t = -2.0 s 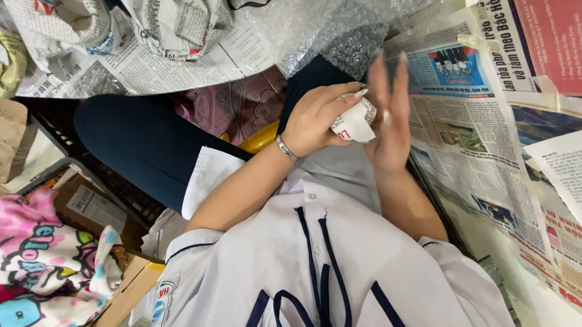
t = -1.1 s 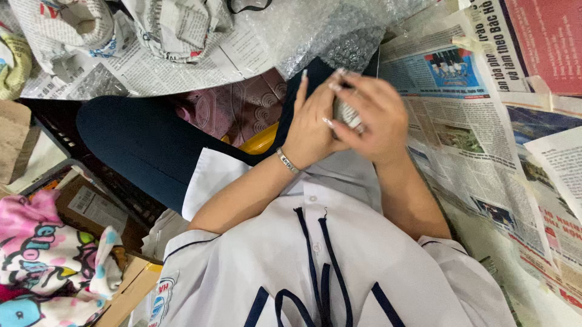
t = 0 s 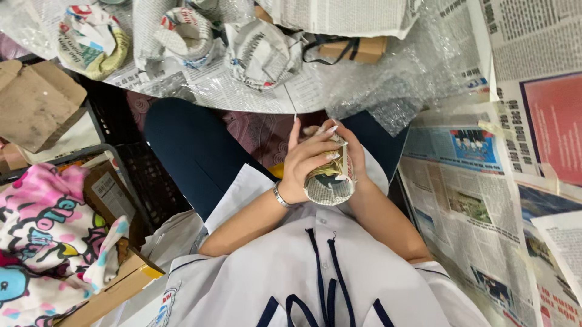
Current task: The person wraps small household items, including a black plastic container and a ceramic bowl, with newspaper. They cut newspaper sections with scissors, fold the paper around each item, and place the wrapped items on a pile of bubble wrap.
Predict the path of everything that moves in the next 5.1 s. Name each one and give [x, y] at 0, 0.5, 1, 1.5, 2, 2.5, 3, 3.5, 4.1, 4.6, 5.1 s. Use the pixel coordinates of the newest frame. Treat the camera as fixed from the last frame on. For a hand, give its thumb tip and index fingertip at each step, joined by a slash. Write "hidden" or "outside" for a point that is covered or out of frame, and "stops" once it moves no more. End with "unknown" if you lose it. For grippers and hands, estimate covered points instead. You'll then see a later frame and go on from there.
newspaper-wrapped cup: [329, 174] [276, 70] outside outside outside [214, 3] stops
newspaper sheet with blue label: [341, 15] [341, 15] [341, 15] [341, 15] [341, 15] outside [343, 64] [343, 109] [340, 122] [341, 127] [379, 139]
small blue-green ceramic dish: hidden outside outside outside outside outside outside outside outside outside [233, 37]
left hand: [343, 178]/[327, 159] [288, 78]/[265, 38] [227, 1]/outside [228, 1]/outside [235, 21]/outside [245, 55]/[197, 8] [254, 138]/[251, 125] [251, 159]/[286, 132] [93, 11]/outside [95, 1]/outside [216, 101]/[227, 72]
right hand: [338, 125]/[327, 130] [303, 48]/[283, 45] outside outside outside [347, 51]/[370, 2] [403, 62]/[405, 28] [351, 109]/[348, 95] [393, 115]/[395, 101] [389, 123]/[393, 111] [426, 128]/[428, 123]

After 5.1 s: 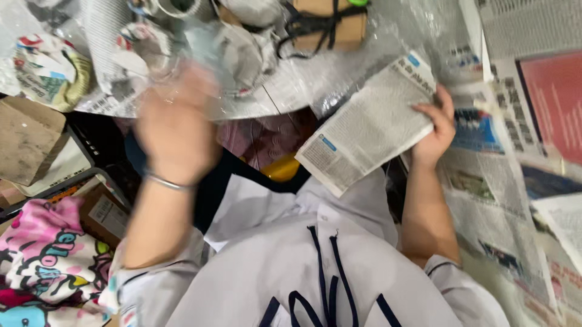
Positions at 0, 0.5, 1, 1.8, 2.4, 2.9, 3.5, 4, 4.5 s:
newspaper sheet with blue label: [368, 125] [381, 109] [388, 104] [393, 104] [399, 103] [400, 104] [384, 92] [386, 109] [379, 116]
small blue-green ceramic dish: [202, 45] [371, 134] [372, 126] [377, 126] [376, 123] [371, 121] [364, 121] [164, 57] [11, 2]
left hand: [195, 114]/[201, 82] [353, 151]/[363, 132] [365, 153]/[369, 122] [363, 152]/[378, 131] [359, 140]/[377, 124] [354, 139]/[370, 122] [352, 146]/[364, 127] [171, 96]/[169, 85] [36, 14]/[24, 20]
right hand: [414, 111]/[415, 106] [421, 117]/[433, 98] [420, 141]/[416, 111] [424, 118]/[420, 108] [345, 173]/[347, 164] [346, 172]/[342, 160] [369, 167]/[368, 162] [357, 161]/[364, 156] [353, 155]/[358, 149]

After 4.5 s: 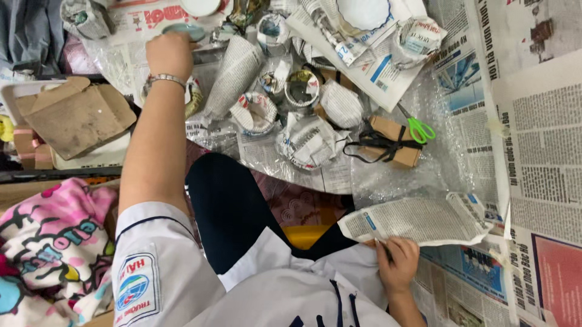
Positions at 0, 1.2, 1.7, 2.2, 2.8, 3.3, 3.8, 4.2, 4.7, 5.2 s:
newspaper sheet with blue label: [414, 221] [423, 217] [427, 223] [431, 228] [426, 249] [424, 234] [434, 235] [436, 243] [417, 227] [417, 226]
small blue-green ceramic dish: [185, 33] [196, 51] [196, 51] [196, 51] hidden hidden hidden hidden hidden hidden
small clear glass: hidden hidden outside outside [413, 266] [391, 257] [391, 262] [394, 265] [396, 267] [399, 267]
right hand: [379, 244]/[385, 241] [390, 228]/[396, 225] [392, 216]/[395, 212] [400, 232]/[401, 230] [409, 281]/[416, 264] [405, 280]/[408, 275] [395, 281]/[409, 272] [392, 283]/[411, 281] [398, 285]/[413, 273] [393, 280]/[416, 270]

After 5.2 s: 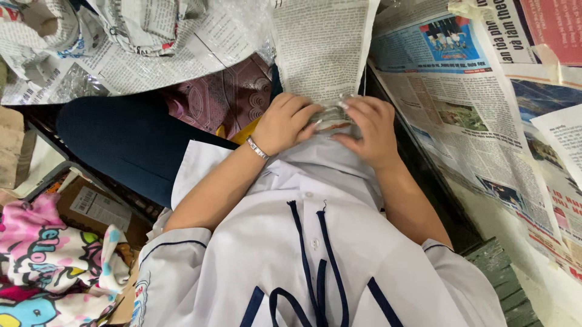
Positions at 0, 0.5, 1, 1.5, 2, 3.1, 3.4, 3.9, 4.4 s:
newspaper sheet with blue label: [323, 53] [320, 54] [315, 50] [324, 60] [321, 61] [313, 74] [313, 69] [313, 65] [311, 57]
left hand: [313, 125]/[319, 107] [314, 133]/[324, 117] [313, 119]/[321, 96] [314, 107]/[314, 80] [313, 107]/[316, 84] [311, 122]/[316, 101] [308, 110]/[314, 92] [308, 107]/[317, 84] [309, 96]/[316, 68]
right hand: [335, 133]/[348, 106] [340, 112]/[342, 101] [335, 114]/[346, 96] [337, 109]/[345, 82] [335, 95]/[351, 66] [333, 124]/[338, 92] [337, 117]/[338, 89] [333, 99]/[342, 65] [335, 79]/[334, 59]

